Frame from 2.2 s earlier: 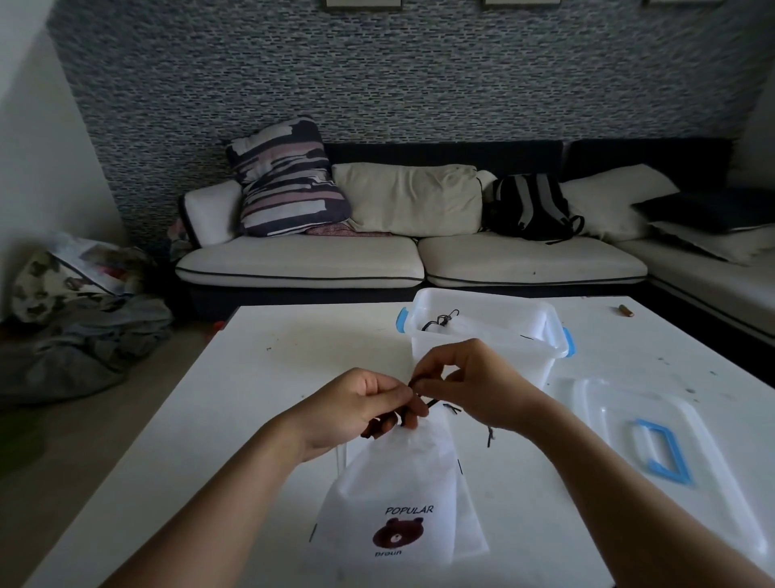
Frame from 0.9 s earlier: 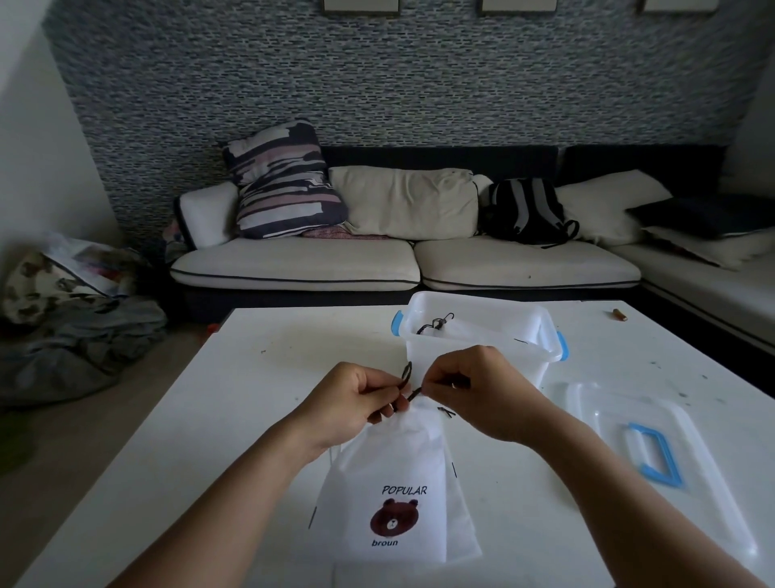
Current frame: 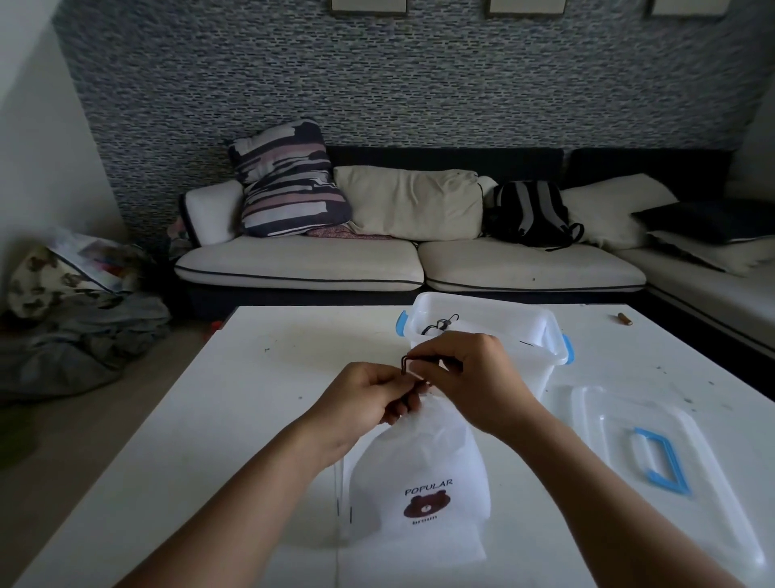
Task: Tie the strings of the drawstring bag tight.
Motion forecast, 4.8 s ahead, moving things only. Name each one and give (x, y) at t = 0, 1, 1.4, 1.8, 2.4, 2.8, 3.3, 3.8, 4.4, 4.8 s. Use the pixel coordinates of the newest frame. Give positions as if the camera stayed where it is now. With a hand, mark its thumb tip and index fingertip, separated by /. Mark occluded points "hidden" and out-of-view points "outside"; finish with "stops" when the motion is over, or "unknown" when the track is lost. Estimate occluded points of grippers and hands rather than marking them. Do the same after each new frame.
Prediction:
white drawstring bag with bear print: (420, 473) (420, 459) (416, 462) (402, 442) (413, 408) (416, 441) (417, 458) (404, 462) (418, 483) (400, 483)
left hand: (409, 378)/(426, 397) (394, 357)/(419, 379) (415, 367)/(421, 381) (405, 357)/(421, 362) (399, 361)/(405, 349) (405, 362)/(410, 364) (410, 362)/(417, 360) (406, 363)/(415, 360) (408, 371)/(429, 363) (422, 369)/(440, 366)
right hand: (418, 364)/(410, 361) (413, 367)/(419, 375) (417, 367)/(420, 378) (422, 367)/(422, 371) (419, 376)/(416, 380) (422, 389)/(414, 388) (415, 383)/(414, 380) (423, 387)/(411, 379) (413, 386)/(408, 385) (427, 394)/(412, 394)

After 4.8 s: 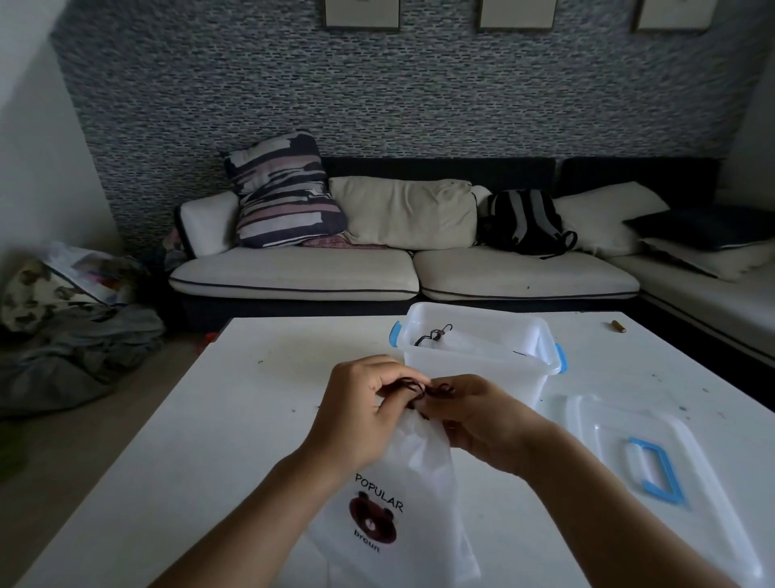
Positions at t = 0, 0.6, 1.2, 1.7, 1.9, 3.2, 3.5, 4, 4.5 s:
white drawstring bag with bear print: (390, 500) (403, 496) (435, 470) (421, 462) (411, 472) (427, 447) (419, 454) (424, 494) (398, 493)
left hand: (411, 382)/(429, 379) (399, 369)/(408, 363) (403, 376)/(411, 372) (401, 381)/(407, 387) (405, 379)/(411, 385) (404, 380)/(413, 375) (399, 381)/(407, 381) (402, 387)/(412, 386) (408, 386)/(414, 385)
right hand: (417, 407)/(403, 408) (401, 385)/(367, 392) (423, 386)/(418, 398) (423, 372)/(421, 379) (419, 378)/(410, 386) (406, 398)/(418, 399) (405, 397)/(414, 402) (406, 404)/(400, 393) (409, 403)/(405, 413)

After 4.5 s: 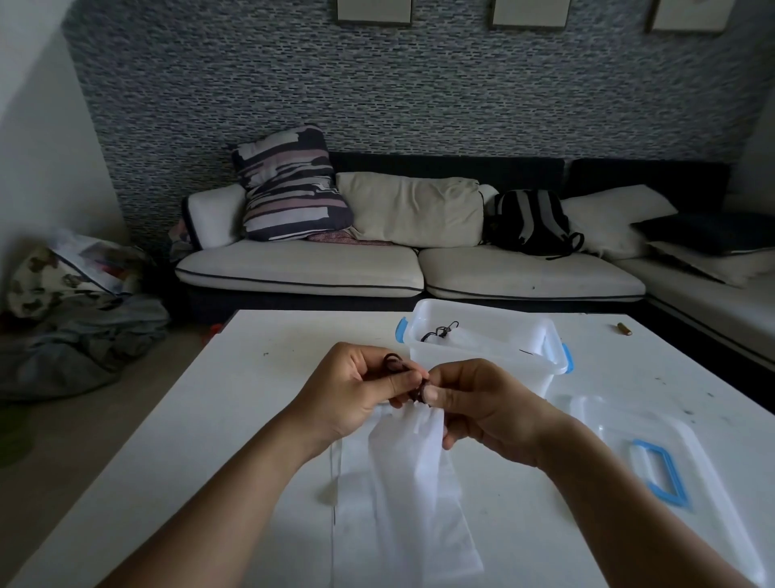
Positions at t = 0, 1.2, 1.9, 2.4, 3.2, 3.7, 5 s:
white drawstring bag with bear print: (407, 485) (452, 465) (417, 463) (427, 474) (429, 444) (443, 451) (425, 441)
left hand: (419, 379)/(424, 379) (411, 372)/(418, 363) (404, 365)/(411, 356) (415, 384)/(424, 374) (400, 367)/(407, 356) (399, 367)/(407, 357) (402, 374)/(406, 355)
right hand: (420, 396)/(415, 406) (439, 355)/(410, 376) (415, 383)/(407, 359) (439, 404)/(416, 371) (425, 369)/(407, 389) (430, 353)/(413, 361) (409, 386)/(404, 389)

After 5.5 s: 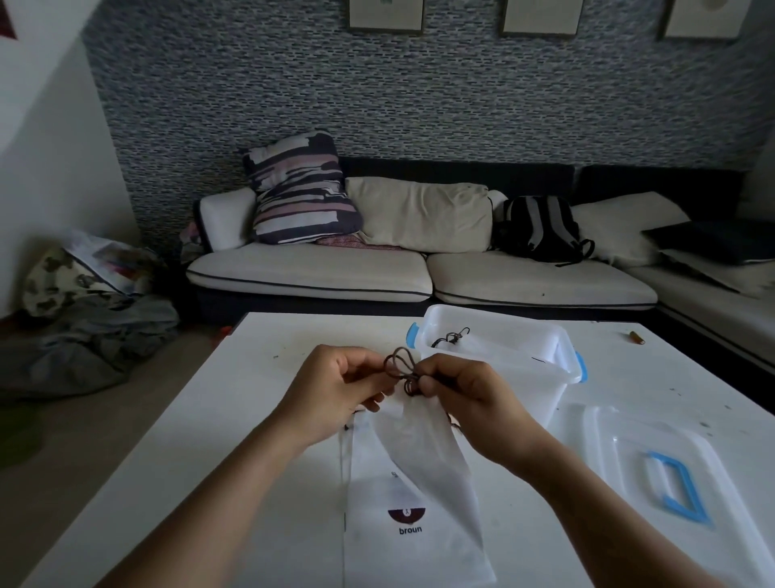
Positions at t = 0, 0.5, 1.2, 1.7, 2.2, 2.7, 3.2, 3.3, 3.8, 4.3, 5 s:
white drawstring bag with bear print: (424, 467) (444, 478) (448, 479) (463, 481) (422, 481) (411, 477) (408, 476) (400, 475) (413, 475) (436, 469) (442, 469)
left hand: (392, 379)/(402, 372) (412, 381)/(423, 378) (414, 380)/(422, 381) (420, 360)/(439, 370) (413, 378)/(418, 380) (404, 393)/(395, 403) (375, 403)/(376, 397) (367, 399)/(367, 389) (423, 389)/(430, 378) (412, 394)/(423, 374) (405, 384)/(413, 378)
right hand: (422, 381)/(414, 396) (421, 374)/(410, 392) (431, 379)/(426, 400) (425, 372)/(417, 385) (431, 380)/(436, 404) (419, 384)/(424, 405) (422, 390)/(431, 411) (425, 389)/(434, 412) (423, 386)/(428, 409) (421, 384)/(424, 406) (420, 378)/(421, 394)

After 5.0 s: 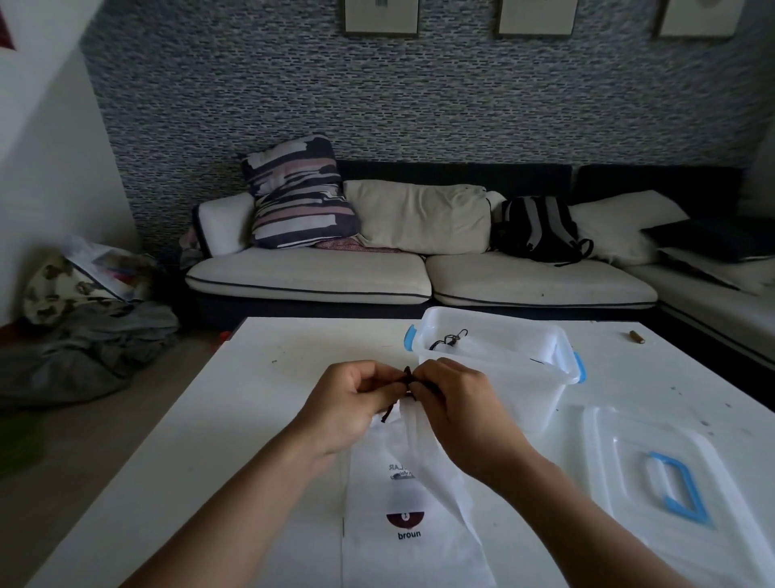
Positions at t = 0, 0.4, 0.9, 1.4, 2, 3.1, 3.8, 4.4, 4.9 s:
white drawstring bag with bear print: (438, 473) (440, 466) (434, 447) (436, 458) (427, 447) (435, 453) (435, 446) (452, 427) (473, 340)
left hand: (400, 388)/(408, 381) (412, 389)/(417, 371) (408, 380)/(423, 393) (413, 391)/(410, 410) (390, 397)/(397, 391) (377, 377)/(378, 378) (368, 372)/(363, 376) (405, 361)/(424, 361) (428, 319)/(416, 327)
right hand: (415, 381)/(417, 397) (424, 381)/(429, 400) (418, 375)/(420, 389) (422, 388)/(409, 391) (418, 386)/(411, 392) (436, 380)/(444, 396) (441, 390)/(460, 411) (422, 361)/(424, 344) (503, 319)/(529, 338)

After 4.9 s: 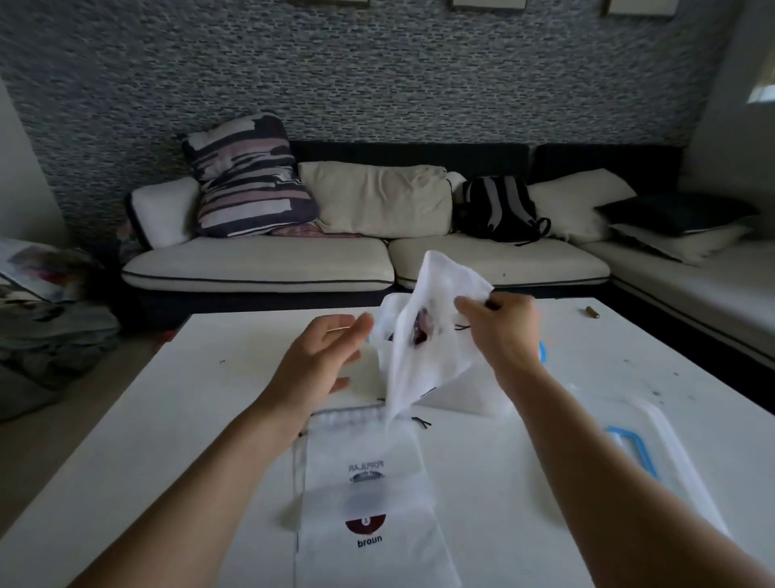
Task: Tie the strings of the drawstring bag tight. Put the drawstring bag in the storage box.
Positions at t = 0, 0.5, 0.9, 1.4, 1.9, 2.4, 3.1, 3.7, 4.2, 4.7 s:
white drawstring bag with bear print: (430, 330) (449, 338) (451, 337) (428, 400) (417, 411) (426, 335) (422, 360) (404, 336) stops
white storage box with blue latches: (460, 358) (460, 358) (460, 358) (434, 379) (433, 378) (417, 357) (425, 360) (406, 356) stops
white drawstring bag with bear print: (366, 468) (366, 468) (366, 468) (366, 468) (366, 468) (366, 468) (366, 468) (370, 503) (359, 453) (344, 431)
white drawstring bag with bear print: (367, 526) (367, 526) (367, 526) (367, 526) (367, 526) (367, 526) (367, 526) (367, 526) (345, 504) (280, 503)
left hand: (372, 312)/(366, 320) (380, 401)/(381, 345) (390, 397)/(391, 334) (363, 417)/(374, 392) (372, 400)/(363, 363) (347, 370)/(356, 333) (361, 364)/(352, 331) (300, 433)/(285, 432) (317, 469)/(295, 467) (261, 461)/(233, 465)
right hand: (461, 305)/(487, 324) (497, 328)/(514, 319) (431, 337)/(464, 356) (416, 388)/(431, 385) (417, 395)/(435, 374) (443, 330)/(454, 337) (403, 362)/(416, 360) (354, 509)/(351, 416) (361, 419)/(369, 412) (388, 385)/(397, 397)

